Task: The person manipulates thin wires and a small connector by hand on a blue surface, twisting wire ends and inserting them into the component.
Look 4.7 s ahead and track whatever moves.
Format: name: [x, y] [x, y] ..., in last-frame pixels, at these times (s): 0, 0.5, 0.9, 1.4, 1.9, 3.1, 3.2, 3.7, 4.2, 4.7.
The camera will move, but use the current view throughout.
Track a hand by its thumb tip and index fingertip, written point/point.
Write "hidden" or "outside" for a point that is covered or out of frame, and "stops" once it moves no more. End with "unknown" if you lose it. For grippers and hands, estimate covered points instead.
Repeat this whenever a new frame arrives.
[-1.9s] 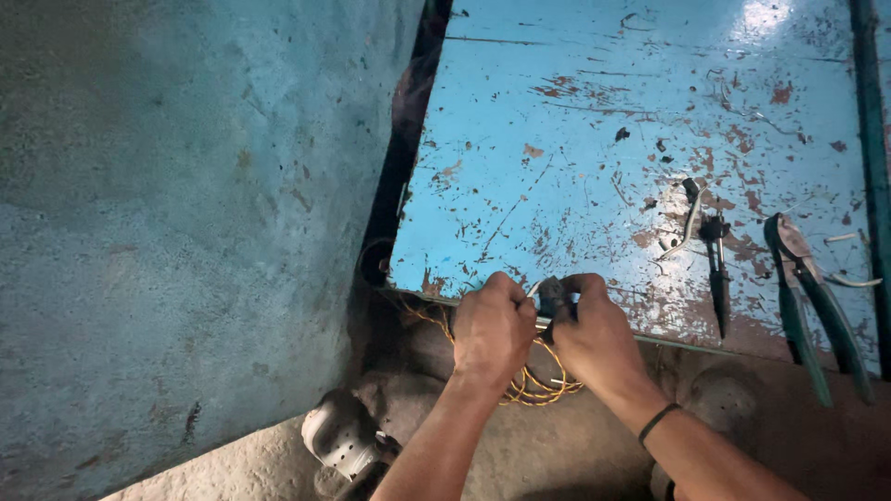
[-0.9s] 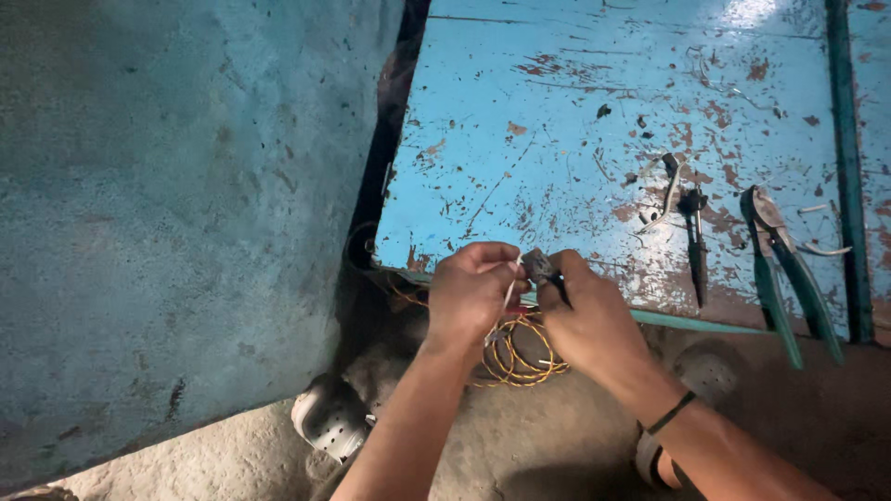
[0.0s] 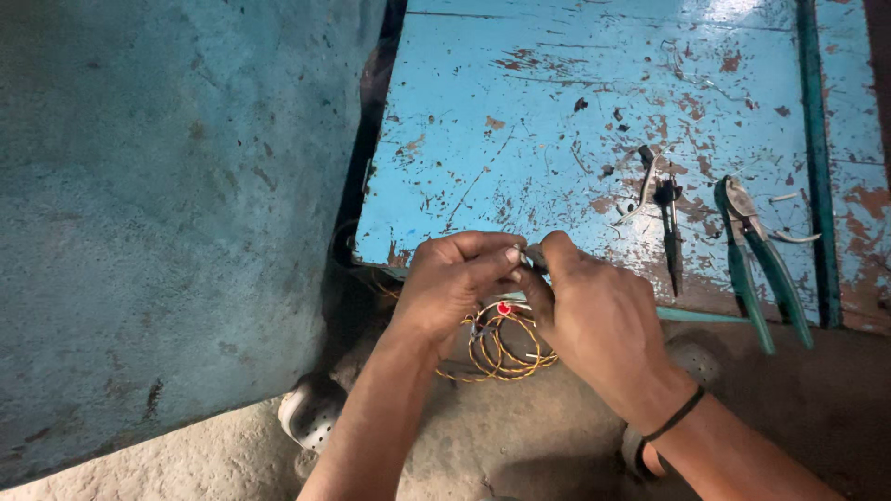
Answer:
flat metal blade: [535, 256] [528, 259] [528, 252] [529, 252] [527, 247] [496, 247] [494, 248] [490, 256] [505, 247] [501, 241]
white wire with connector and red piece: [498, 305] [497, 301] [499, 300] [499, 298] [511, 282] [487, 257] [485, 257] [476, 256] [484, 258] [487, 253]
left hand: [511, 253]/[520, 247] [510, 253]/[520, 245] [510, 246]/[518, 240] [512, 244]/[523, 241] [509, 240]/[522, 240] [480, 234]/[502, 232] [476, 234]/[499, 230] [466, 231]/[488, 232] [465, 226]/[489, 217] [471, 225]/[495, 215]
right hand: [524, 275]/[556, 271] [523, 271]/[549, 271] [533, 271]/[550, 270] [527, 273]/[551, 277] [519, 268]/[545, 269] [486, 272]/[504, 257] [483, 275]/[503, 260] [484, 284]/[500, 265] [499, 262]/[528, 255] [496, 257]/[522, 247]

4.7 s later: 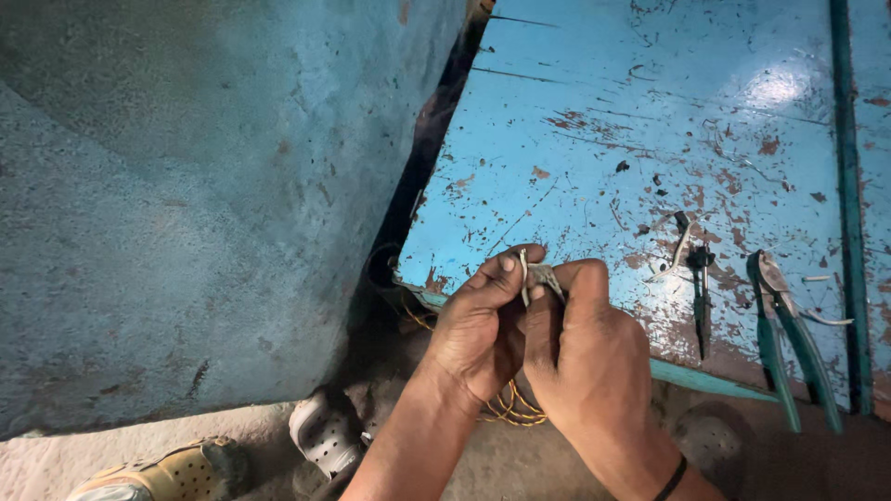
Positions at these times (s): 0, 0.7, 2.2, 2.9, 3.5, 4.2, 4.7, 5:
flat metal blade: [543, 277] [544, 272] [527, 281] [525, 284] [536, 277] [539, 276] [536, 274] [528, 279]
white wire with connector and red piece: [525, 287] [526, 283] [514, 267] [513, 268] [520, 279] [524, 277] [521, 271] [515, 269]
left hand: [513, 259]/[536, 253] [518, 261]/[535, 258] [505, 264]/[525, 267] [507, 268]/[524, 269] [510, 260]/[527, 263] [512, 262]/[530, 262] [513, 260]/[531, 265] [508, 267]/[519, 267]
right hand: [536, 291]/[562, 285] [535, 289]/[567, 286] [515, 303]/[546, 289] [513, 309]/[541, 297] [531, 299]/[560, 293] [530, 294]/[559, 296] [528, 299]/[556, 288] [517, 299]/[547, 290]

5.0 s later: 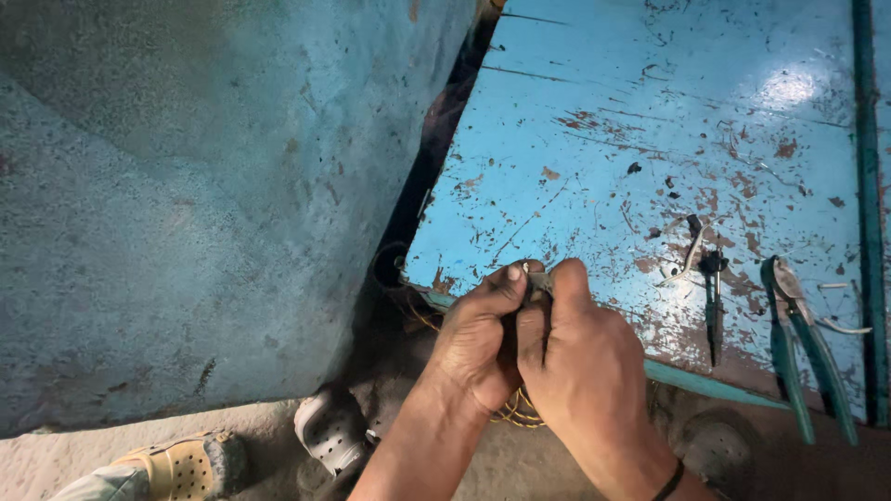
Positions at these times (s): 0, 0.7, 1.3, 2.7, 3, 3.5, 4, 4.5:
flat metal blade: [540, 281] [531, 287] [529, 288] [599, 261] [599, 263] [613, 267] [611, 280] [597, 290]
white wire with connector and red piece: [526, 271] [517, 272] [515, 272] [555, 340] [558, 342] [561, 339] [560, 341] [549, 347]
left hand: [519, 269]/[530, 269] [510, 270]/[521, 270] [509, 269]/[522, 270] [541, 276]/[537, 278] [544, 277]/[539, 283] [552, 281]/[542, 286] [553, 289]/[550, 284] [547, 288]/[552, 292]
right hand: [528, 302]/[559, 293] [519, 310]/[547, 293] [520, 315]/[546, 293] [565, 279]/[565, 295] [567, 283]/[564, 298] [576, 289]/[574, 288] [575, 292]/[578, 283] [564, 290]/[585, 287]

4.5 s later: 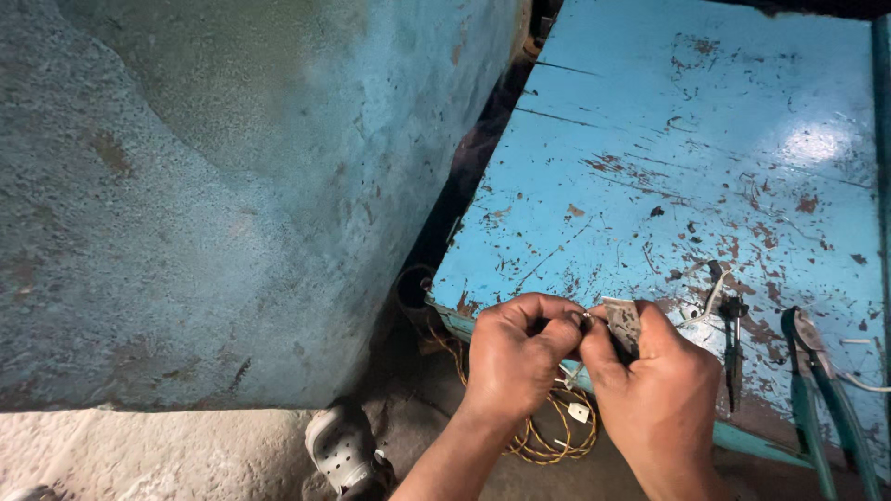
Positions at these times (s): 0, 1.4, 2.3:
left hand: [573, 319]/[577, 323] [568, 330]/[568, 335] [546, 307]/[547, 311]
right hand: [591, 322]/[610, 320] [592, 330]/[587, 333] [575, 331]/[577, 331]

